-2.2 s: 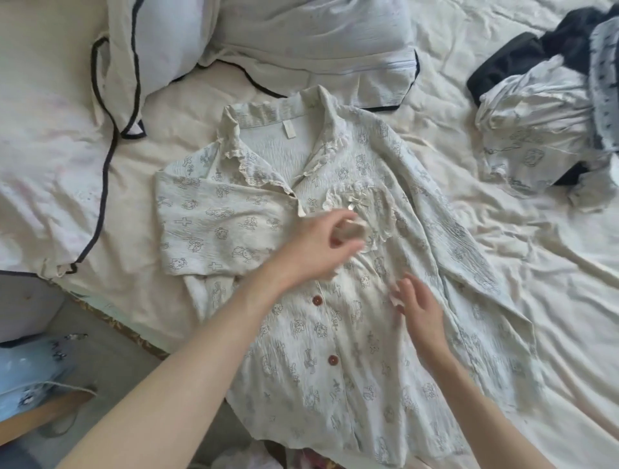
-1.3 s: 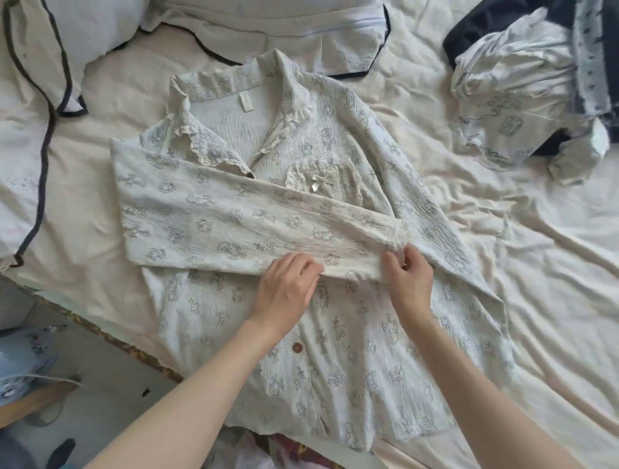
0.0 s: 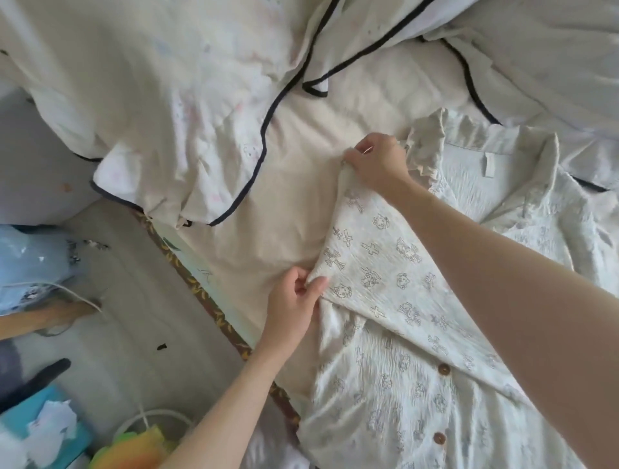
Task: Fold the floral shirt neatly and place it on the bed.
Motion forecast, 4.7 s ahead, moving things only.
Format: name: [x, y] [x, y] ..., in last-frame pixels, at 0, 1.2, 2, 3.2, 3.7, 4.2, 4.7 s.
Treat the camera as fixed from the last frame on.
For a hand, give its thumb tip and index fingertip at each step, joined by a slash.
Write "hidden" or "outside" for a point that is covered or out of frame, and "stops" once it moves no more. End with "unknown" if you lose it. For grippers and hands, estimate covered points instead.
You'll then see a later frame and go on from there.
pale floral button-up shirt: [445, 324] [455, 333] [502, 362] [501, 361] [478, 351] [468, 328] [485, 323]
left hand: [328, 276]/[320, 286] [469, 390]/[477, 351] [484, 389]/[479, 357] [470, 325]/[478, 328] [520, 266]/[522, 252] [548, 210]/[525, 198] [602, 204]/[596, 191]
right hand: [346, 150]/[352, 156] [524, 431]/[516, 401] outside [590, 410]/[594, 417] [596, 354]/[578, 344] [573, 326]/[563, 325] [601, 324]/[593, 318]

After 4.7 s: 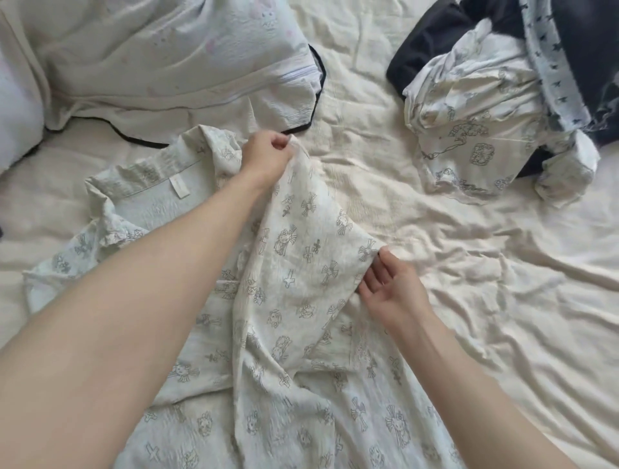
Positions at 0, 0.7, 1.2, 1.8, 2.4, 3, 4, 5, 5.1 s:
pale floral button-up shirt: [261, 329] [245, 352] [229, 389] [212, 383] [236, 364] [246, 395] outside [203, 312] [211, 308]
left hand: [294, 146]/[291, 136] [247, 399]/[227, 388] outside outside outside outside outside [31, 344]/[37, 357] [37, 350]/[41, 359]
right hand: [369, 249]/[364, 248] [320, 406]/[324, 386] outside [232, 468]/outside outside/[393, 457] [458, 452]/outside outside [336, 193]/[340, 207] [339, 214]/[350, 222]

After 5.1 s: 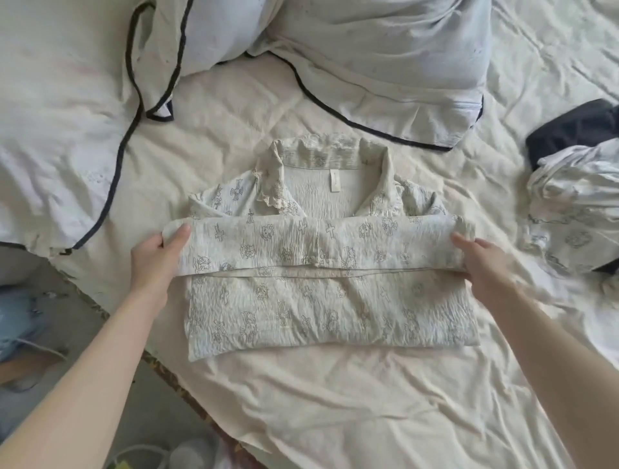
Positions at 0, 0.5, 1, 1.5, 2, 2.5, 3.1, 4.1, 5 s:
pale floral button-up shirt: [324, 256] [329, 255] [327, 249] [331, 249] [325, 245] [327, 246] [330, 250] [406, 250] [399, 288]
left hand: [186, 225]/[187, 233] [190, 176]/[184, 176] [197, 182]/[170, 162] [182, 151]/[178, 150] [204, 283]/[189, 290] [192, 323]/[190, 322] [206, 317]/[191, 309] [358, 350]/[370, 312] [349, 347]/[344, 351]
right hand: [450, 232]/[451, 241] [453, 175]/[458, 175] [446, 181]/[454, 171] [465, 165]/[469, 166] [444, 289]/[459, 278] [465, 315]/[464, 317] [332, 330]/[333, 300] [465, 307]/[466, 309] [455, 361]/[452, 359]

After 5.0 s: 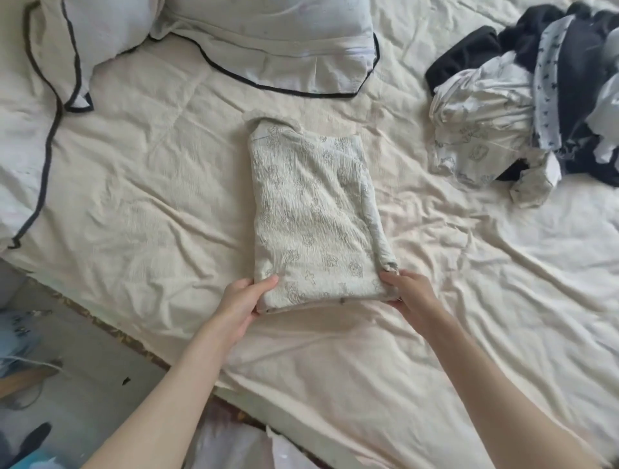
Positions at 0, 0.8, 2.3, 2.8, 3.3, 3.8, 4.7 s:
pale floral button-up shirt: [317, 220] [306, 253] [310, 254] [306, 251] [310, 254] [378, 339] outside
left hand: [279, 279]/[276, 284] [269, 321]/[257, 269] [294, 241]/[291, 212] [258, 235]/[248, 209] [251, 243]/[250, 241] [361, 329]/[353, 323] outside
right hand: [379, 276]/[376, 276] [377, 294]/[368, 273] [317, 236]/[326, 211] [354, 236]/[368, 224] [359, 261]/[359, 260] [497, 431]/[486, 417] outside

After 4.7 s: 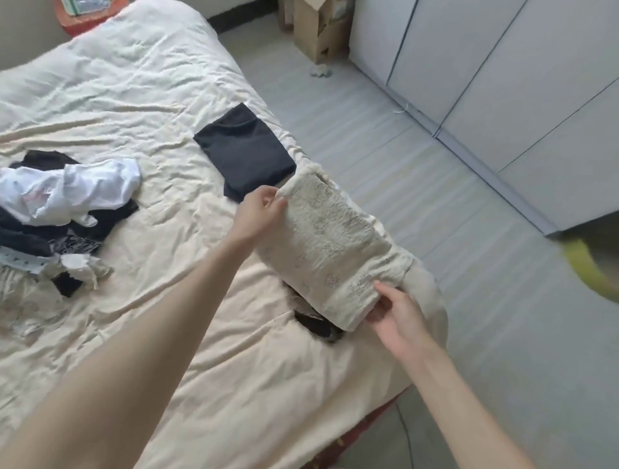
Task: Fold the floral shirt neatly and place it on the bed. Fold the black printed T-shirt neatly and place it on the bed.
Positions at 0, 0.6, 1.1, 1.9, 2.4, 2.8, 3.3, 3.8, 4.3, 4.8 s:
pale floral button-up shirt: [327, 251] [331, 256] [326, 261] [325, 256] [363, 231] [363, 231] [363, 231] [363, 231] hidden hidden
black printed T-shirt with star trim: [34, 244] [34, 244] [34, 244] [34, 244] [34, 244] [34, 244] [17, 231] outside outside outside
left hand: [282, 196]/[282, 191] [313, 204]/[306, 188] [347, 240]/[346, 211] [339, 242]/[341, 214] [166, 380]/[157, 350] [104, 378]/[69, 350] [119, 368]/[66, 345] [35, 358]/[39, 347] outside outside
right hand: [367, 284]/[365, 272] [369, 285]/[370, 276] [338, 281]/[349, 247] [346, 272]/[354, 243] [206, 334]/[203, 300] [120, 309]/[118, 286] [29, 248]/[37, 254] [22, 295]/[24, 302] outside unknown

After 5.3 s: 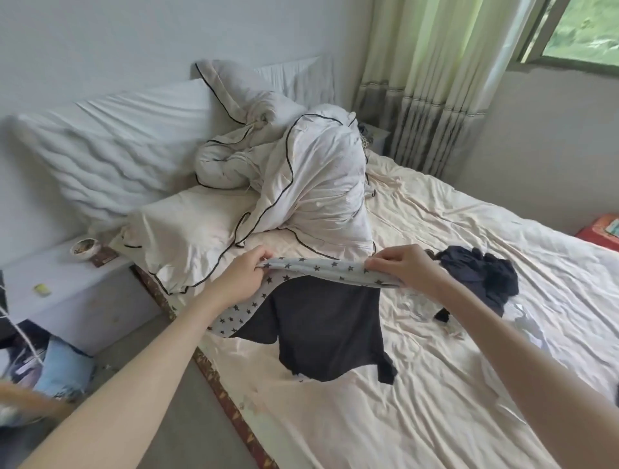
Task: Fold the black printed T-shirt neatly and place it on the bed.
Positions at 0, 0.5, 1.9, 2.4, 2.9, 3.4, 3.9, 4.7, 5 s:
black printed T-shirt with star trim: [319, 319] [300, 303] [303, 341] [309, 362] [303, 355] [306, 351] [299, 320] [298, 321] [301, 327]
left hand: [262, 264]/[276, 264] [278, 267]/[276, 265] [296, 410]/[301, 404] [302, 432]/[307, 429] [239, 337]/[241, 333] [272, 286]/[267, 276] [257, 257]/[257, 258] [239, 272]/[236, 275] [225, 294]/[222, 293]
right hand: [365, 262]/[370, 272] [372, 240]/[368, 238] [371, 383]/[371, 386] [375, 408]/[372, 399] [313, 340]/[317, 334] [328, 290]/[333, 281] [327, 259]/[336, 262] [265, 313]/[268, 300] [270, 328]/[275, 314]

